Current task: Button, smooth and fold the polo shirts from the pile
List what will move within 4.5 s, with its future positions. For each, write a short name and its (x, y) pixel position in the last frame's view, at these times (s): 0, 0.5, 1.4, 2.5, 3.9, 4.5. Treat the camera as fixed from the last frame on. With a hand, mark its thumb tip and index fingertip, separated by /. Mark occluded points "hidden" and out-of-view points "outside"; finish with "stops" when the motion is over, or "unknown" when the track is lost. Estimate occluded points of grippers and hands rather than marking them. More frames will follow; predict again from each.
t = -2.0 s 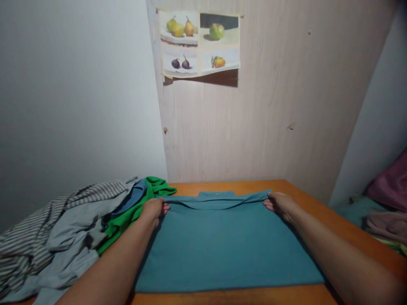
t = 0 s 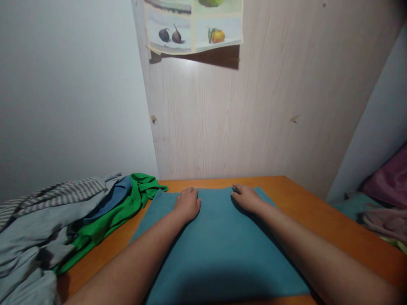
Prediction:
teal polo shirt: (218, 239) outside stops
left hand: (200, 199)/(200, 195) (210, 204)/(206, 194) (217, 248)/(208, 225) unknown
right hand: (232, 194)/(228, 189) (218, 202)/(221, 192) unknown

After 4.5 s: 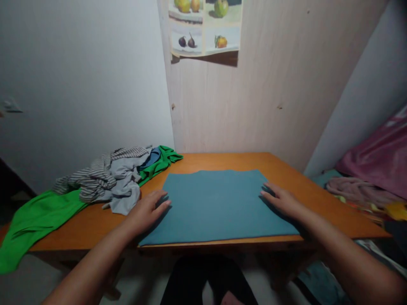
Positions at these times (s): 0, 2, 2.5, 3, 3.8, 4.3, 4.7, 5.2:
teal polo shirt: (218, 206) (217, 170) (206, 164) (208, 164) (217, 182) (214, 196) (216, 201) (216, 202)
left hand: (171, 203)/(170, 195) (231, 127)/(233, 124) (190, 78)/(189, 76) (143, 83)/(144, 87) (168, 188)/(167, 186) (162, 209)/(154, 199) (152, 219)/(152, 217) (191, 201)/(192, 193)
right hand: (263, 193)/(263, 185) (176, 209)/(179, 199) (207, 207)/(202, 209) (278, 144)/(280, 151) (277, 182)/(274, 179) (290, 207)/(278, 199) (302, 215)/(290, 211) (265, 188)/(260, 183)

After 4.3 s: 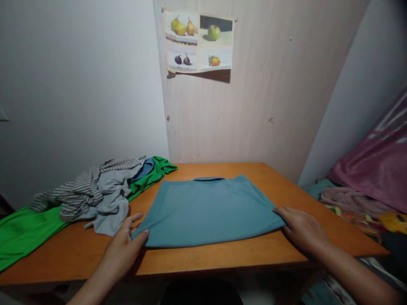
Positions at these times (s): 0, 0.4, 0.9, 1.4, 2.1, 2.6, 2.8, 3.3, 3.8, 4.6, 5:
left hand: (151, 228)/(145, 216) (140, 240)/(140, 238) (184, 219)/(185, 209) (182, 230)/(175, 215) (198, 199)/(193, 189) unknown
right hand: (287, 222)/(275, 213) (300, 232)/(287, 227) (261, 202)/(256, 197) (250, 211)/(252, 201) (249, 210)/(252, 200) (233, 194)/(238, 186) (232, 193)/(238, 186) (223, 195)/(227, 186) (206, 200)/(210, 189) (205, 202)/(208, 190) (227, 196)/(232, 187)

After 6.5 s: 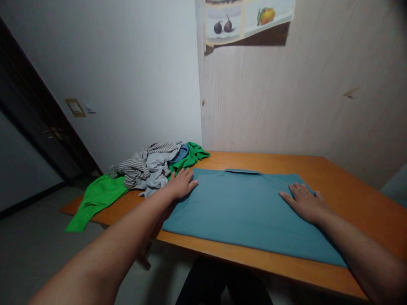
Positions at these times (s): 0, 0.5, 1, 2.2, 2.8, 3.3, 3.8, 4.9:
left hand: (199, 183)/(196, 174) (196, 196)/(191, 196) (194, 193)/(194, 191) (222, 192)/(216, 180) (218, 193)/(212, 180) (223, 185)/(218, 178) (226, 181)/(224, 175) (212, 177)/(208, 173)
right hand: (282, 193)/(289, 186) (282, 193)/(290, 186) (281, 193)/(290, 186) (279, 191)/(288, 184) (279, 190)/(289, 183) (273, 185)/(281, 177) (264, 185)/(265, 179) (276, 181)/(273, 179)

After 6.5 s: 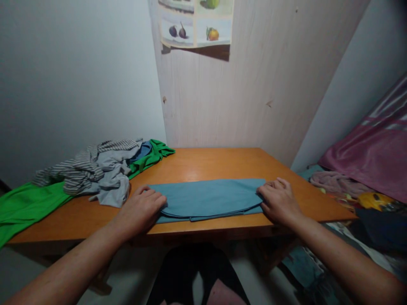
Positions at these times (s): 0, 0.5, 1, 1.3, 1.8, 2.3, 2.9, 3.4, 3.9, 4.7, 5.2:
left hand: (158, 208)/(160, 211) (153, 215)/(153, 217) unknown
right hand: (265, 201)/(261, 198) (285, 198)/(275, 191) (284, 185)/(275, 181) (234, 182)/(230, 176) (239, 188)/(243, 180) (260, 174)/(258, 180) (226, 191)/(227, 181) (238, 184)/(244, 177) (212, 194)/(215, 183) (204, 204)/(206, 189) (203, 203)/(205, 188)

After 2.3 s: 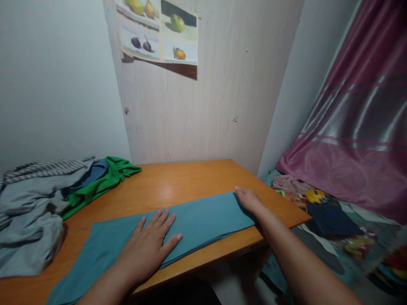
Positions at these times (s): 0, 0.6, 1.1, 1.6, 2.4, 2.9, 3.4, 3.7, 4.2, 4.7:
left hand: (180, 237)/(176, 217) (181, 238)/(176, 217) (182, 238)/(177, 218) (182, 238)/(178, 217) (160, 238)/(153, 222) (109, 234)/(107, 224) (106, 235)/(112, 226) (127, 243)/(132, 225) (172, 234)/(169, 217) unknown
right hand: (235, 188)/(234, 194) (203, 213)/(204, 199) (215, 201)/(220, 193) (187, 221)/(191, 204) (179, 234)/(181, 213) (177, 233)/(180, 212) (175, 234)/(179, 212) (174, 233)/(177, 212) (172, 233)/(175, 212) (176, 229)/(183, 206)

